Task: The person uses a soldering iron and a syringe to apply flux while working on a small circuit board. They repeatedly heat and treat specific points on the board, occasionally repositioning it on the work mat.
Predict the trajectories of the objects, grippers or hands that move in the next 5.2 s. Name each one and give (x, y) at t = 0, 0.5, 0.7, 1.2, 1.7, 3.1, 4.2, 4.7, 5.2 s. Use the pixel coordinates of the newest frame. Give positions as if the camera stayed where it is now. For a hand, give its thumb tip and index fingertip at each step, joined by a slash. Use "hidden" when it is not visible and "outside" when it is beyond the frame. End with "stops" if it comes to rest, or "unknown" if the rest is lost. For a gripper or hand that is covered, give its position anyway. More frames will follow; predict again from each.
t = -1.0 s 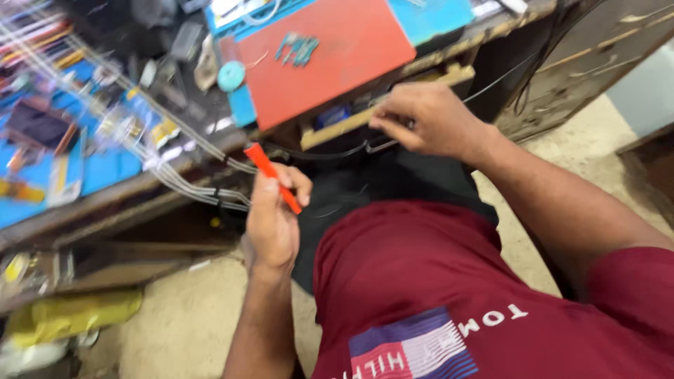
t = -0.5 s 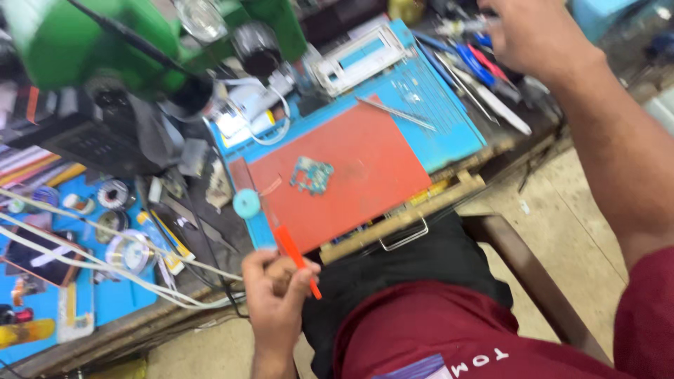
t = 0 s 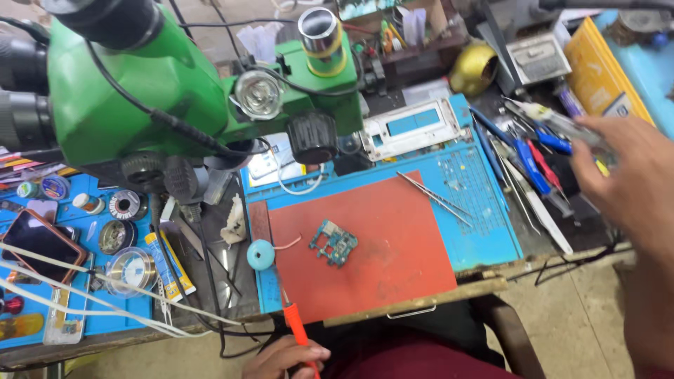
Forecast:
orange-handled soldering iron: (298, 332) (318, 281) (314, 258) (334, 256) (333, 266) (331, 270) (444, 269) (366, 271) (336, 281)
clear flux syringe: (558, 124) (491, 231) (454, 243) (430, 235) (433, 248) (456, 227) hidden hidden hidden
teal desoldering wick spool: (260, 254) (260, 254) (260, 254) (260, 254) (260, 254) (260, 254) (260, 254) (271, 256) (245, 254)
left hand: (310, 359)/(317, 348) (330, 310)/(337, 295) (325, 285)/(332, 268) (346, 280)/(347, 269) (345, 295)/(346, 284) (339, 301)/(344, 290) (296, 274)/(280, 260) (272, 253)/(239, 229) (268, 256)/(245, 239)
right hand: (577, 145)/(587, 126) (499, 246)/(509, 232) (471, 253)/(480, 236) (455, 230)/(463, 229) (457, 238)/(468, 237) (486, 229)/(498, 229) (438, 259)/(440, 249) (359, 267)/(353, 251) (334, 284)/(321, 266)

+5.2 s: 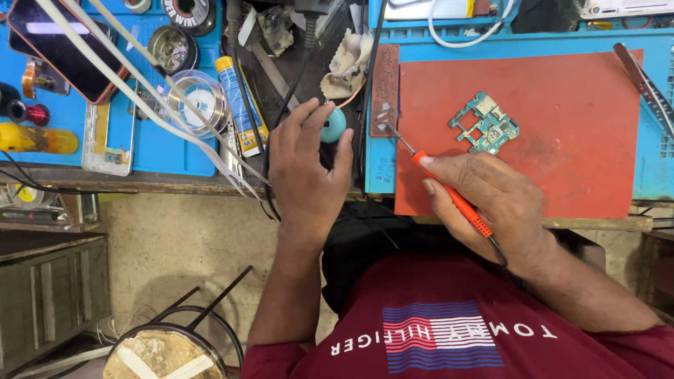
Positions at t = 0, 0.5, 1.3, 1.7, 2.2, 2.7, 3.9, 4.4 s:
orange-handled soldering iron: (440, 181) (440, 188) (437, 185) (570, 209) (546, 201) (541, 213) stops
left hand: (345, 135)/(327, 106) (353, 140)/(349, 114) (352, 140)/(348, 118) (350, 168)/(350, 162) (455, 171)/(445, 98) (457, 170)/(450, 99) stops
right hand: (433, 184)/(429, 160) (435, 185)/(428, 163) (431, 186)/(426, 165) (567, 202)/(564, 176) (525, 193)/(531, 175) (515, 198)/(522, 180) stops

